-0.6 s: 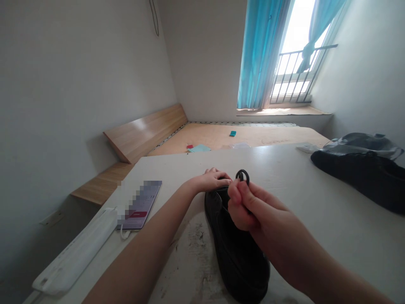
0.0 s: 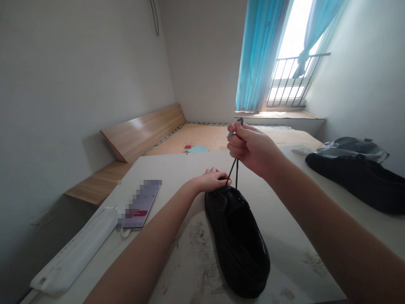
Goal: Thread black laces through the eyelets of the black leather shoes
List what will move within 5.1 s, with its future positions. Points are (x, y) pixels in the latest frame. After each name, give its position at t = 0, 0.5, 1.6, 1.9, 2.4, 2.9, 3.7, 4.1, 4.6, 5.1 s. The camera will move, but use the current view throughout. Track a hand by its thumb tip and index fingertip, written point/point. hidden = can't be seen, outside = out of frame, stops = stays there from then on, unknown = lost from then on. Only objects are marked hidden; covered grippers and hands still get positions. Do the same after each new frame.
black shoelace: (235, 167) (233, 166) (230, 183) (231, 184) (235, 186) (230, 189) (233, 189) (235, 191) (229, 191) (227, 190)
left hand: (231, 184)/(230, 183) (225, 165)/(222, 168) (171, 93)/(177, 98) (176, 116)/(184, 129) (219, 189)/(223, 195) (209, 203)/(214, 206) (218, 201)/(228, 196) (226, 203)/(225, 203) (213, 203)/(220, 210) (211, 203)/(221, 204)
right hand: (233, 124)/(235, 132) (224, 128)/(227, 135) (263, 103)/(269, 114) (261, 99)/(254, 102) (221, 160)/(214, 164) (243, 189)/(248, 194) (247, 201)/(254, 206) (240, 195)/(238, 196) (236, 192)/(234, 196) (252, 197)/(239, 195)

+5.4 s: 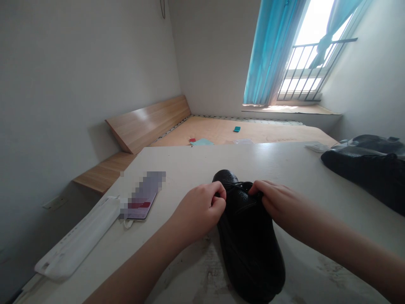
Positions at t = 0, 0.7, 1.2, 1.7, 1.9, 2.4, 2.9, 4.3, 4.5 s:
black shoelace: (237, 186) (237, 186) (235, 194) (230, 192) (230, 193) (228, 194) (228, 196) hidden (274, 216)
left hand: (218, 201)/(222, 206) (223, 198)/(229, 202) (227, 185)/(232, 185) (227, 184)/(228, 192) (228, 186)/(229, 192) (228, 185)/(235, 179) (225, 186)/(231, 186) (231, 195)/(239, 186) (229, 194)/(238, 186)
right hand: (264, 196)/(251, 198) (254, 188)/(253, 194) (233, 181)/(232, 186) (227, 181)/(214, 178) (227, 182)/(211, 175) (224, 184)/(232, 204) (222, 193)/(226, 210) unknown

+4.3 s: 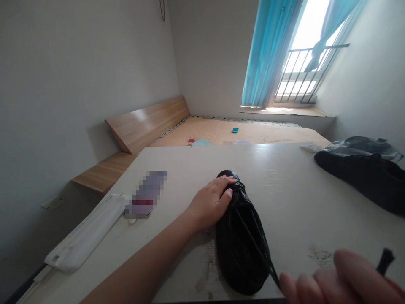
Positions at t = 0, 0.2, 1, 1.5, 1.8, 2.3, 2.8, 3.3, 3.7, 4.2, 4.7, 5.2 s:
black shoelace: hidden (266, 203) (238, 169) (248, 162) (244, 159) (237, 173) (238, 176) (239, 170) (242, 177) (243, 185) (238, 177) (238, 180)
left hand: (230, 190)/(237, 182) (228, 190)/(237, 183) (226, 178)/(238, 178) (256, 178)/(247, 185) (253, 175)/(241, 182) (240, 149)/(243, 164) (242, 151)/(240, 162) (236, 152)/(240, 160) (249, 165)/(241, 175) (245, 169)/(238, 178) (244, 165)/(240, 174) (246, 163)/(241, 175)

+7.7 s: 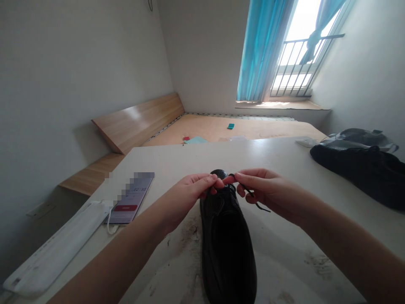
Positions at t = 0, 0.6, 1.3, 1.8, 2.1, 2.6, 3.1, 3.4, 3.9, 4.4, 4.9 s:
black shoelace: (230, 186) (231, 182) (228, 188) (224, 185) (224, 183) (220, 185) (222, 184) (225, 186) (223, 187) (222, 186) (230, 191)
left hand: (219, 178)/(221, 193) (226, 186)/(229, 189) (222, 186)/(226, 188) (221, 184)/(223, 186) (224, 183)/(216, 190) (225, 182)/(227, 183) (227, 184)/(235, 182) (228, 183)/(237, 190) (228, 186)/(235, 186) (228, 185)/(230, 183) (226, 196)/(235, 190)
right hand: (234, 175)/(229, 185) (238, 171)/(230, 184) (228, 202)/(242, 202) (228, 188)/(231, 197) (228, 184)/(229, 194) (227, 186)/(224, 194) (228, 186)/(231, 195) (230, 187)/(228, 188) (230, 189)/(231, 194) (230, 194)/(226, 195) (226, 193)/(226, 197)

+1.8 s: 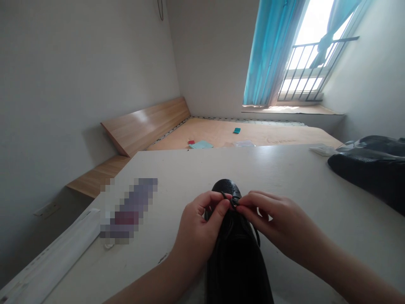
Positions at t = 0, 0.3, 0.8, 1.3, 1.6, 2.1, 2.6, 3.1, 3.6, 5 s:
black shoelace: (234, 202) (234, 199) (229, 202) (231, 201) (234, 203) (233, 205) (232, 204) (241, 210) (239, 208) (236, 207)
left hand: (230, 200)/(232, 203) (234, 200)/(224, 207) (234, 198)/(237, 198) (238, 201)/(246, 198) (238, 201)/(249, 209) (239, 204)/(247, 203) (239, 204)/(240, 199) (236, 216)/(246, 209) (232, 209)/(242, 205) (227, 218)/(219, 221)
right hand: (239, 206)/(242, 216) (237, 201)/(239, 212) (237, 204)/(234, 213) (238, 203)/(241, 213) (241, 205)/(239, 205) (241, 208)/(242, 214) (241, 214)/(236, 215) (236, 212)/(235, 216) (238, 211)/(242, 217) (241, 199)/(248, 213)

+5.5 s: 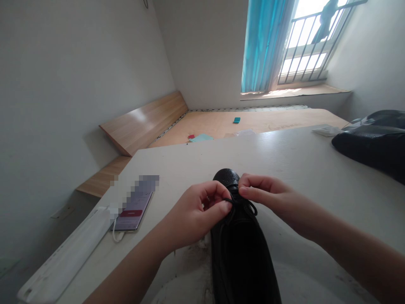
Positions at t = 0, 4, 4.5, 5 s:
black shoelace: (238, 201) (335, 140) stops
black leather shoe: (374, 154) hidden (245, 212) (223, 231)
left hand: (232, 205)/(230, 206) (244, 238)/(266, 223) (199, 181)/(200, 168) (226, 208)/(232, 187)

